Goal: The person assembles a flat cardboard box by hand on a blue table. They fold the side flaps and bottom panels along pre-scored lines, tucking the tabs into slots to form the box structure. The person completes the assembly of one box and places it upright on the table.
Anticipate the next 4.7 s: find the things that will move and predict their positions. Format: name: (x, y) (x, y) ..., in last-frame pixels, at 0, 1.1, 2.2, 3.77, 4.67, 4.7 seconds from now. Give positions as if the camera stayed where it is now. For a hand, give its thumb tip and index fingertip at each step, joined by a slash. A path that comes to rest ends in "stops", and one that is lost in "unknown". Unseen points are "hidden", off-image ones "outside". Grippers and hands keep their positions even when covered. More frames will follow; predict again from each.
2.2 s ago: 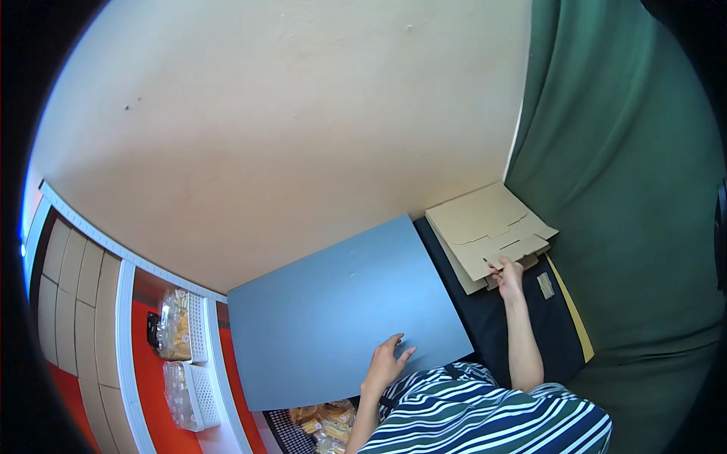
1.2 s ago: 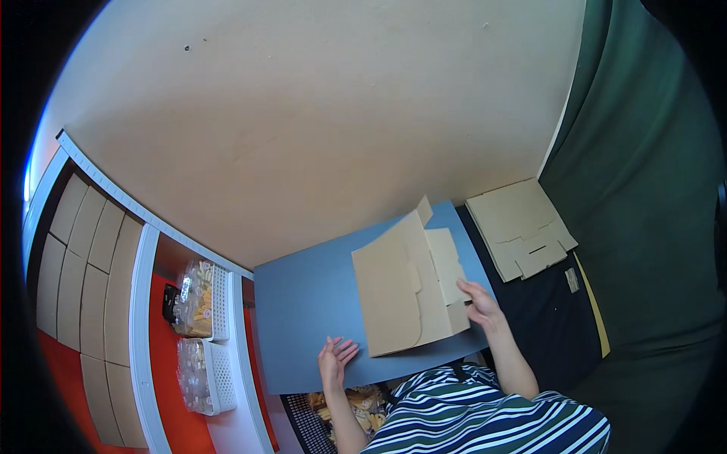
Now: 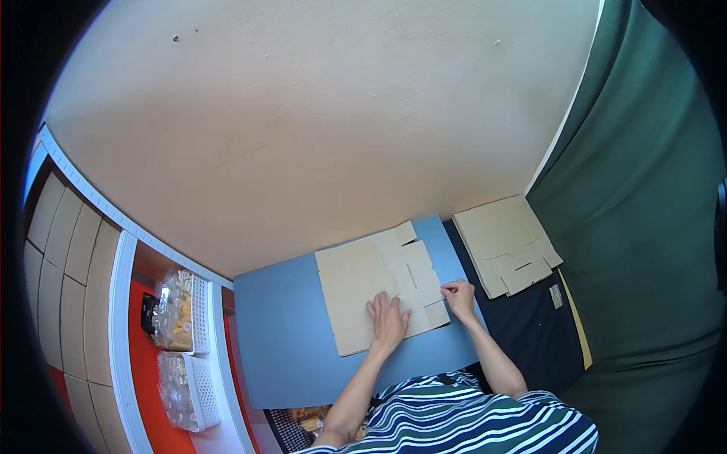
left hand: (410, 313)/(396, 298) (427, 298)/(413, 274) (434, 307)/(413, 274) (429, 306)/(412, 271) (429, 309)/(399, 267) (430, 309)/(400, 267)
right hand: (441, 290)/(443, 285) (441, 312)/(439, 299) (439, 301)/(437, 289) (437, 293)/(433, 281) (410, 272)/(408, 262) (408, 269)/(407, 259)

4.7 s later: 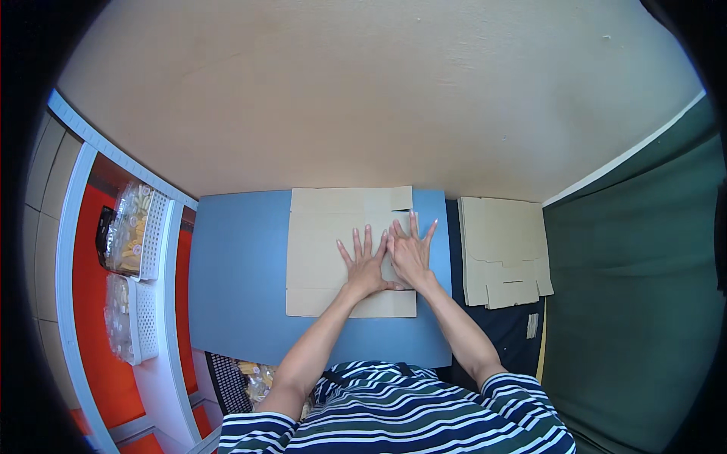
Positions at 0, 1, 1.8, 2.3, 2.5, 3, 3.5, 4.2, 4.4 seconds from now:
flat brown cardboard box blank: (350, 252) (352, 253) (352, 251) (354, 250) (356, 251) (342, 252) (332, 248) (337, 255) (335, 254)
left hand: (400, 291)/(383, 233) (398, 288)/(395, 228) (400, 287)/(395, 226) (375, 272)/(364, 225) (367, 272)/(352, 225) (259, 260)/(230, 224) (362, 282)/(344, 240) unknown
right hand: (391, 239)/(393, 227) (408, 242)/(412, 228) (414, 277)/(417, 263) (405, 281)/(417, 268) (404, 279)/(418, 268) (398, 281)/(420, 268) (403, 281)/(422, 265) (402, 281)/(413, 250) (385, 285)/(395, 259)

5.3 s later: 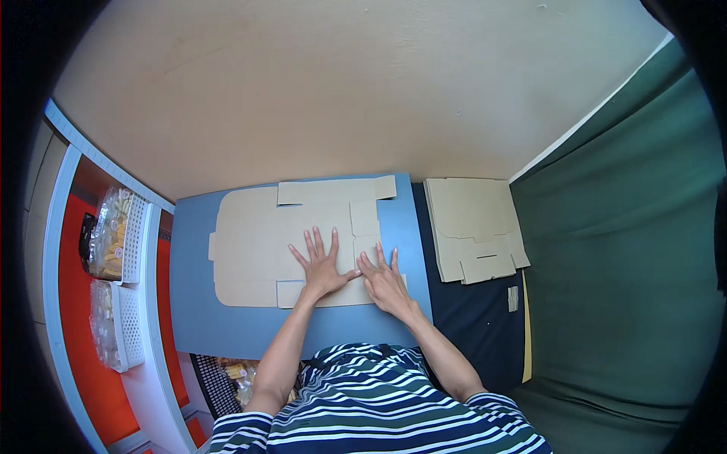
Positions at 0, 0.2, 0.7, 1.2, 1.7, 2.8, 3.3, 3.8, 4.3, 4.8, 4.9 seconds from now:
left hand: (361, 276)/(332, 229) (360, 274)/(333, 228) (366, 277)/(334, 229) (364, 273)/(335, 229) (359, 275)/(332, 224) (371, 267)/(363, 234) (372, 264)/(363, 232) (367, 258)/(362, 230) (369, 259)/(355, 224) (368, 259)/(346, 224) (372, 255)/(349, 223)
right hand: (368, 280)/(360, 258) (362, 274)/(361, 250) (350, 224)/(354, 207) (357, 244)/(359, 225) (360, 282)/(360, 263) (370, 224)/(374, 212) (375, 250)/(378, 232) (376, 279)/(379, 262) (366, 206)/(374, 188) (367, 243)/(389, 218) (370, 239)/(390, 221)

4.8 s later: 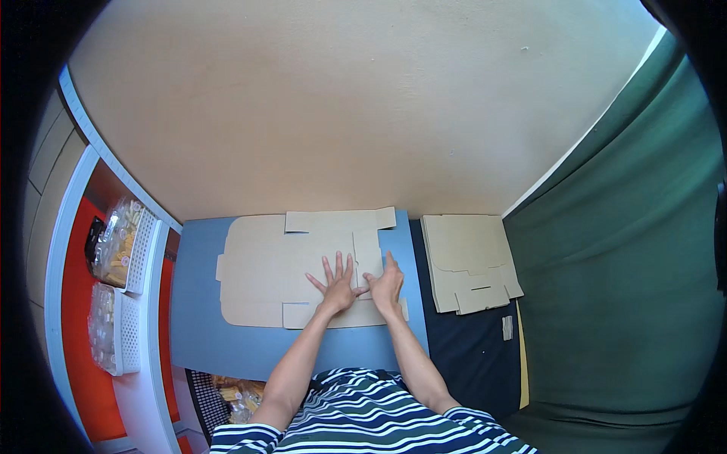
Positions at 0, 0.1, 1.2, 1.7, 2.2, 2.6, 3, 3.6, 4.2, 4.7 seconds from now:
left hand: (367, 290)/(347, 256) (371, 287)/(349, 256) (374, 295)/(351, 258) (389, 299)/(375, 258) (392, 298)/(383, 258) (390, 301)/(382, 261) stops
right hand: (366, 275)/(388, 252) (370, 271)/(389, 255) (392, 272)/(392, 272) (383, 274)/(402, 241) (412, 296)/(417, 280) (403, 310)/(407, 294) (403, 307)/(406, 297) (403, 306)/(406, 296) (403, 298)/(405, 290) (402, 294)/(404, 285)

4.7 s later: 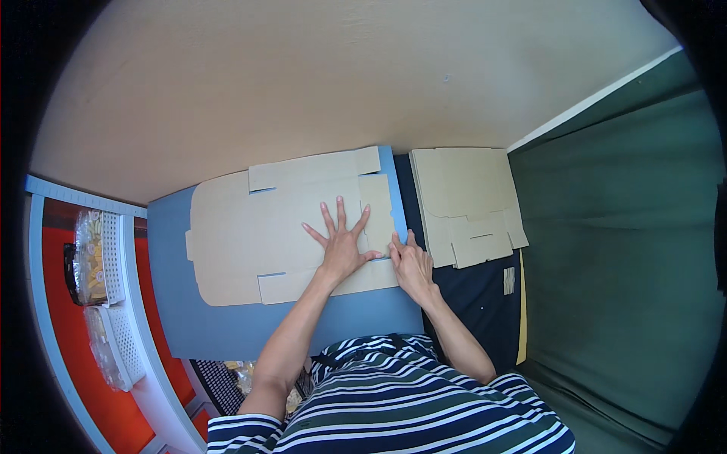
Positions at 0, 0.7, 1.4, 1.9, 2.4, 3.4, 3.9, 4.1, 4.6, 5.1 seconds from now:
right hand: (391, 247)/(394, 234) (396, 264)/(398, 250) (391, 189)/(386, 187) (387, 195)/(385, 192) (386, 189)/(384, 191) (385, 180)/(388, 187) (385, 190)/(392, 190) (384, 180)/(395, 194) (383, 213)/(404, 204) (389, 243)/(396, 237)

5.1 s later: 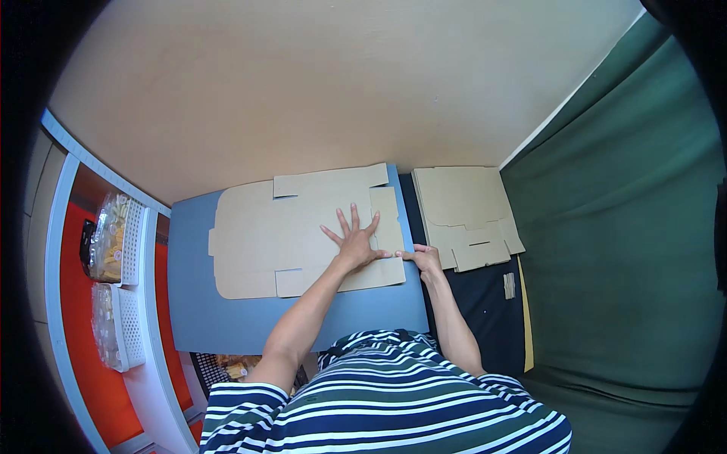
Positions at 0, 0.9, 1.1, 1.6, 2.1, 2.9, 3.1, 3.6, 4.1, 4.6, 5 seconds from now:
right hand: (395, 253)/(402, 249) (395, 237)/(415, 222) (391, 225)/(407, 221) (384, 223)/(379, 223) (364, 249)/(367, 235) (372, 265)/(405, 236) (375, 266)/(406, 243) (374, 244)/(399, 235) (372, 200)/(400, 197) (369, 216)/(404, 209) (379, 248)/(411, 235)

